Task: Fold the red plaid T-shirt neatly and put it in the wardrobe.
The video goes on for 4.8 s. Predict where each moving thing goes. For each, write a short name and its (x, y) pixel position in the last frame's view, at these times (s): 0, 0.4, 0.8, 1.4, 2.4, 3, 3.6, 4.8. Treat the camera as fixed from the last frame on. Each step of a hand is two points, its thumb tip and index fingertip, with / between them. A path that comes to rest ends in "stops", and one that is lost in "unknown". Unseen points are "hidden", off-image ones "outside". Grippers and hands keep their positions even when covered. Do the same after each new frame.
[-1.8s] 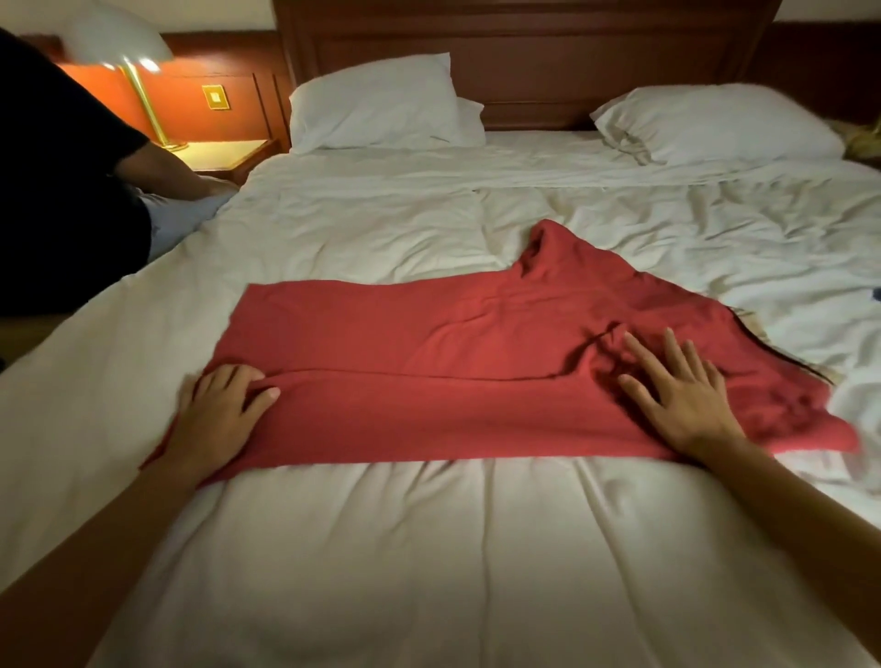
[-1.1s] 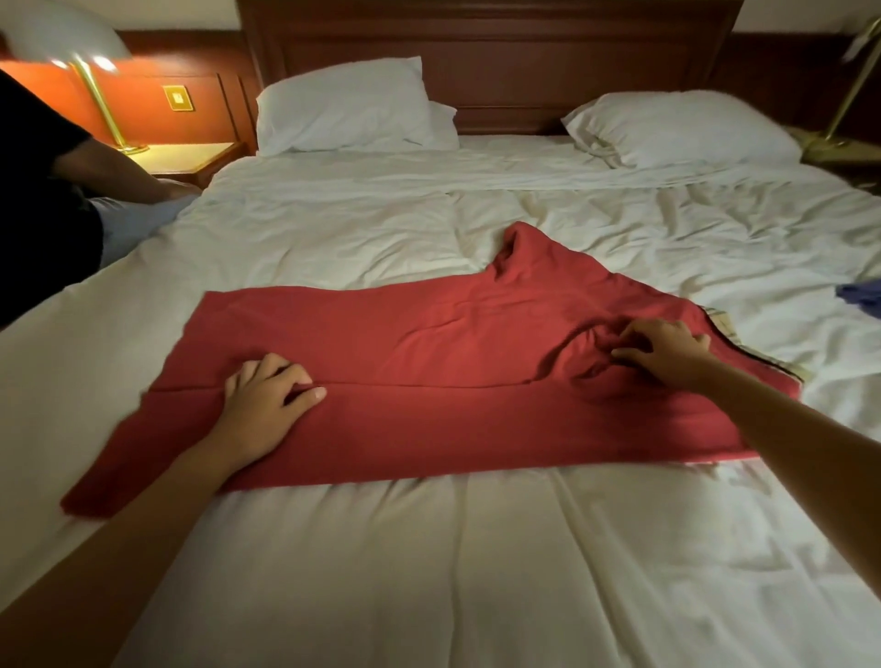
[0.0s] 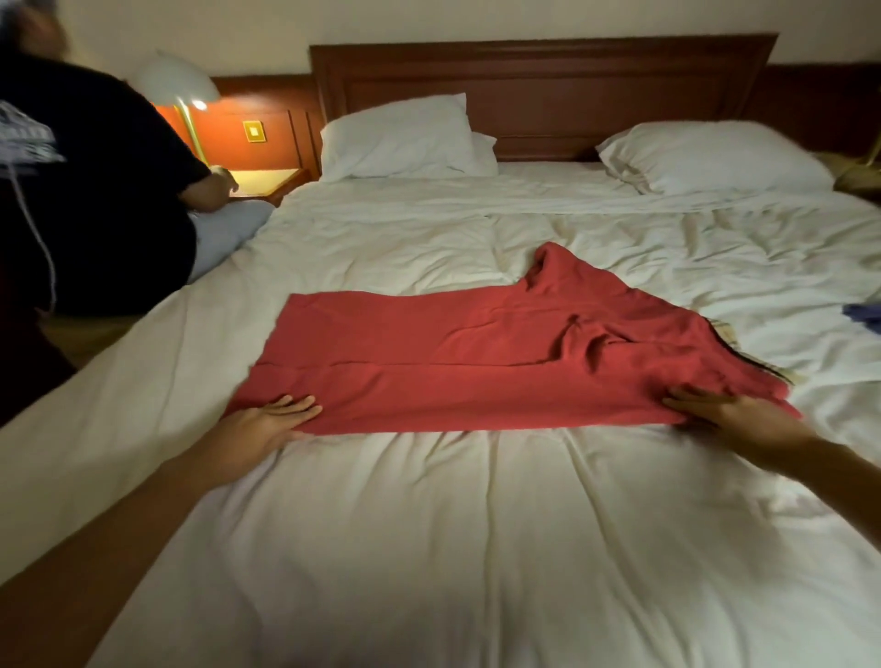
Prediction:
red polo shirt with plaid collar: (512, 361) (527, 412) (512, 435) (513, 431) (478, 435) (508, 450) stops
left hand: (289, 436)/(318, 403) (254, 482)/(287, 456) (272, 424)/(258, 422) (228, 432)/(215, 415) (394, 348)/(375, 336) (287, 400)/(313, 391) (331, 430)/(328, 386) (357, 404)/(358, 373)
right hand: (703, 426)/(667, 390) (800, 498)/(736, 462) (768, 442)/(755, 412) (773, 440)/(790, 425) (552, 349)/(564, 329) (675, 413)/(692, 401) (684, 367)/(693, 374) (665, 415)/(705, 398)

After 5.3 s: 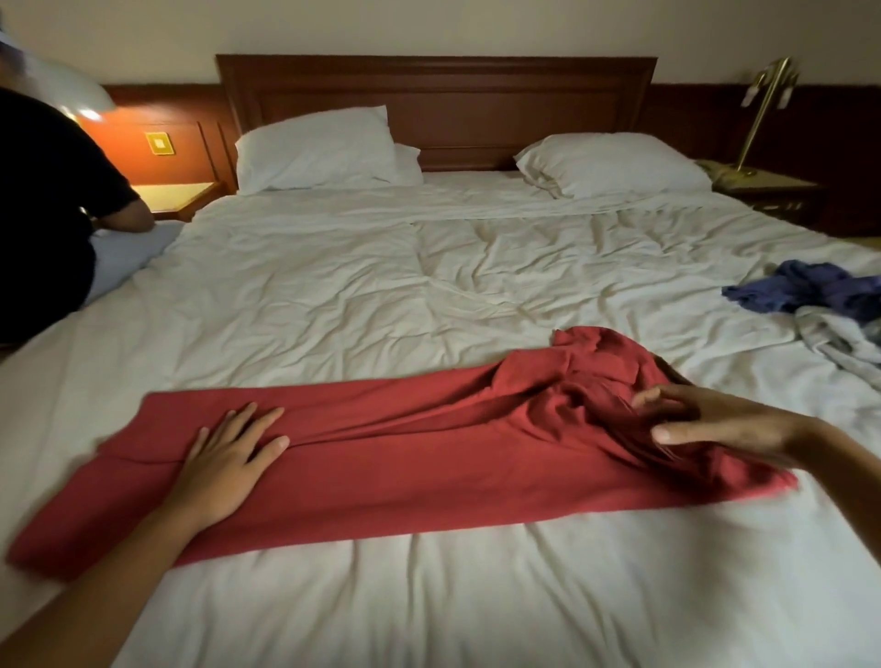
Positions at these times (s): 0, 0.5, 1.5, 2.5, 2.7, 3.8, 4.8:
left hand: (279, 440)/(279, 406) (280, 441)/(280, 409) (283, 452)/(285, 411) (269, 432)/(278, 407) (272, 434)/(279, 408) (270, 434)/(271, 404) (139, 436)/(143, 409)
right hand: (655, 444)/(632, 418) (625, 457)/(584, 452) (570, 380)/(549, 357) (592, 415)/(573, 394) (578, 373)/(542, 353) (523, 416)/(515, 411) (308, 458)/(325, 415)

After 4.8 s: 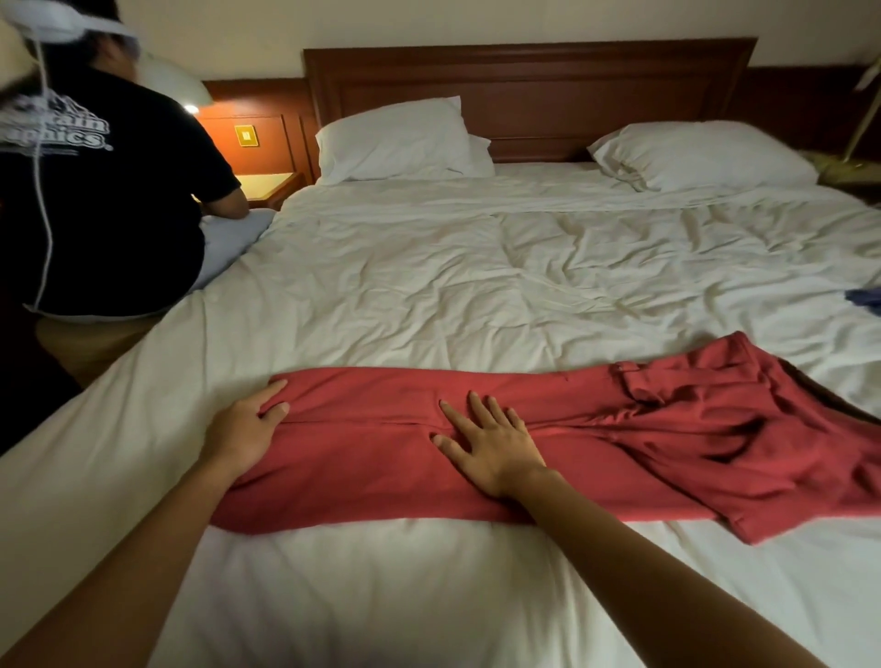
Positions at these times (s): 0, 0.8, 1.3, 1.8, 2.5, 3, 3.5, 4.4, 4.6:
red polo shirt with plaid collar: (551, 443) (710, 437) (689, 436) (681, 441) (663, 443) (668, 442) (650, 443) (633, 443) (646, 441)
left hand: (285, 404)/(284, 380) (603, 368)/(593, 348) (493, 440)/(479, 396) (488, 387)/(463, 372) (524, 408)/(509, 372) (483, 422)/(470, 399) (588, 407)/(560, 371) (571, 418)/(548, 388) (538, 420)/(517, 391)
right hand: (437, 436)/(445, 397) (642, 365)/(607, 370) (602, 433)/(593, 386) (593, 382)/(608, 364) (537, 408)/(537, 379) (720, 410)/(727, 382) (800, 378)/(833, 378) (724, 403)/(729, 389) (732, 375)/(735, 367)

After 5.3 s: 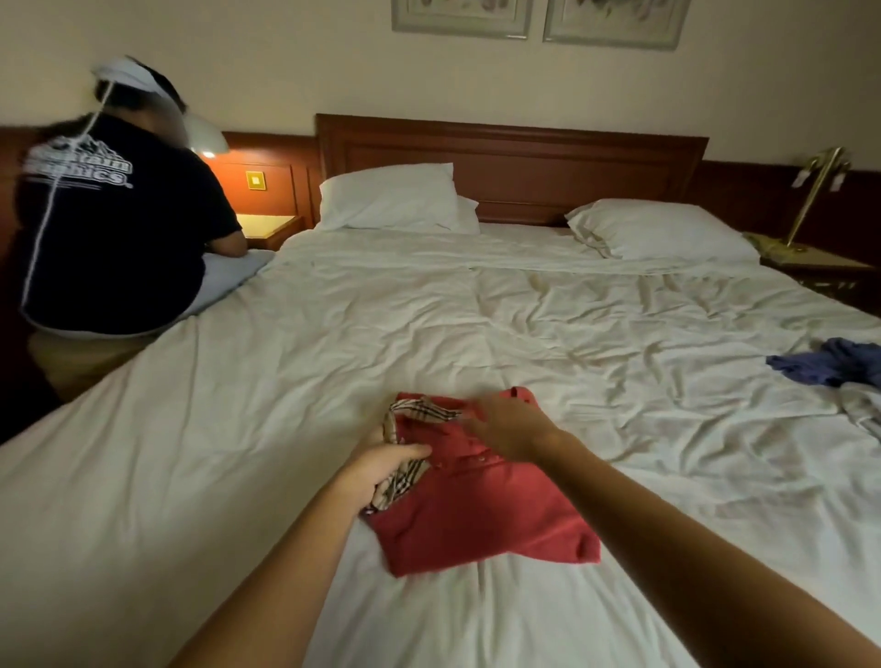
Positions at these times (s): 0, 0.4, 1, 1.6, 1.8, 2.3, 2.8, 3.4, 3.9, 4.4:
red polo shirt with plaid collar: (479, 489) (480, 489) (489, 466) (498, 480) (500, 482) (505, 482) (505, 482) (502, 488) (499, 496) (494, 500)
left hand: (432, 455)/(424, 442) (429, 459)/(411, 436) (453, 390)/(427, 348) (433, 459)/(410, 442) (438, 486)/(394, 495) (413, 466)/(397, 486) (409, 469)/(420, 469) (424, 472)/(402, 440) (458, 423)/(466, 413) (447, 427)/(454, 405)
right hand: (459, 422)/(457, 404) (527, 405)/(528, 391) (585, 485)/(594, 500) (588, 515)/(594, 547) (590, 481)/(615, 525) (585, 487)/(584, 505) (589, 488)/(581, 498) (588, 464)/(605, 438) (517, 458)/(503, 446) (520, 412)/(526, 408)

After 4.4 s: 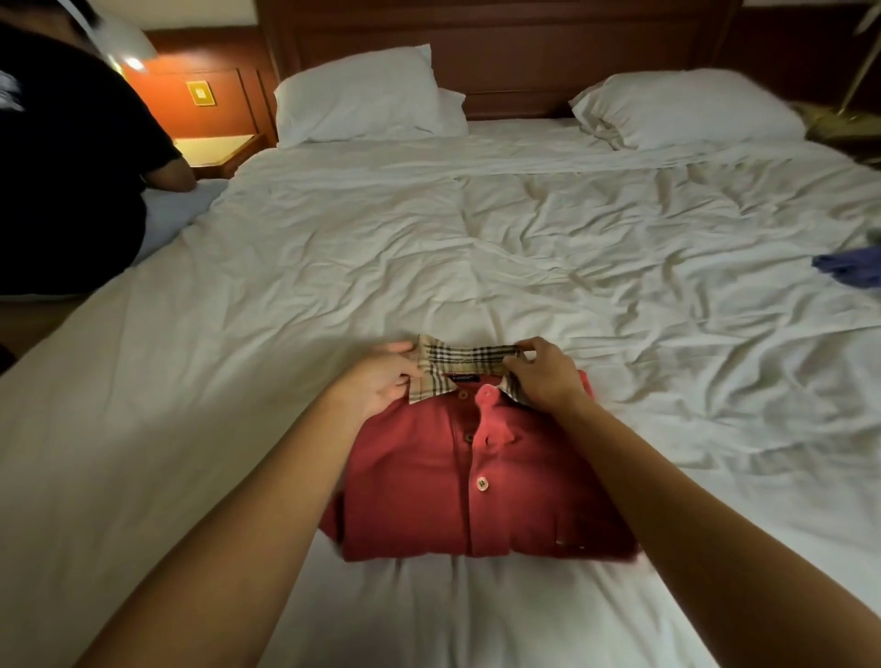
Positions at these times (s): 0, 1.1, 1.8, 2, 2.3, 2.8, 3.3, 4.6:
red polo shirt with plaid collar: (479, 461) (482, 459) (485, 464) (486, 469) (483, 473) (438, 181) hidden hidden
left hand: (418, 382)/(426, 354) (422, 387)/(435, 358) (435, 359)/(417, 357) (440, 369)/(406, 350) (447, 381)/(439, 378) (384, 200)/(381, 173) unknown
right hand: (507, 356)/(516, 350) (502, 409)/(499, 394) (515, 365)/(533, 362) (504, 368)/(541, 379) (497, 367)/(539, 388) (489, 182)/(551, 187) unknown

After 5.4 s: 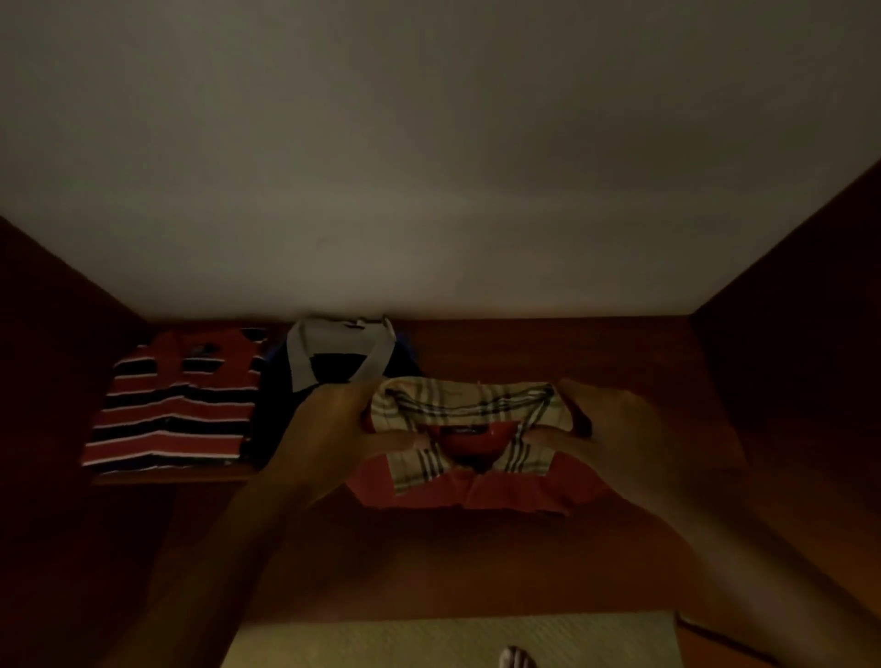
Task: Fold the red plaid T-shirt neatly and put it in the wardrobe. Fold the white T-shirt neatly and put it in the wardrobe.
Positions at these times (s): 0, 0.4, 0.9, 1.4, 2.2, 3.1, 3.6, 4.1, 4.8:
red polo shirt with plaid collar: (475, 455) (488, 397) (488, 396) (470, 396) (470, 396) hidden hidden hidden hidden
left hand: (425, 444)/(414, 381) (458, 348)/(440, 328) (476, 395)/(463, 359) (464, 384)/(459, 368) unknown
right hand: (526, 424)/(540, 411) (508, 356)/(518, 325) (507, 401)/(517, 369) (509, 396)/(509, 383) unknown

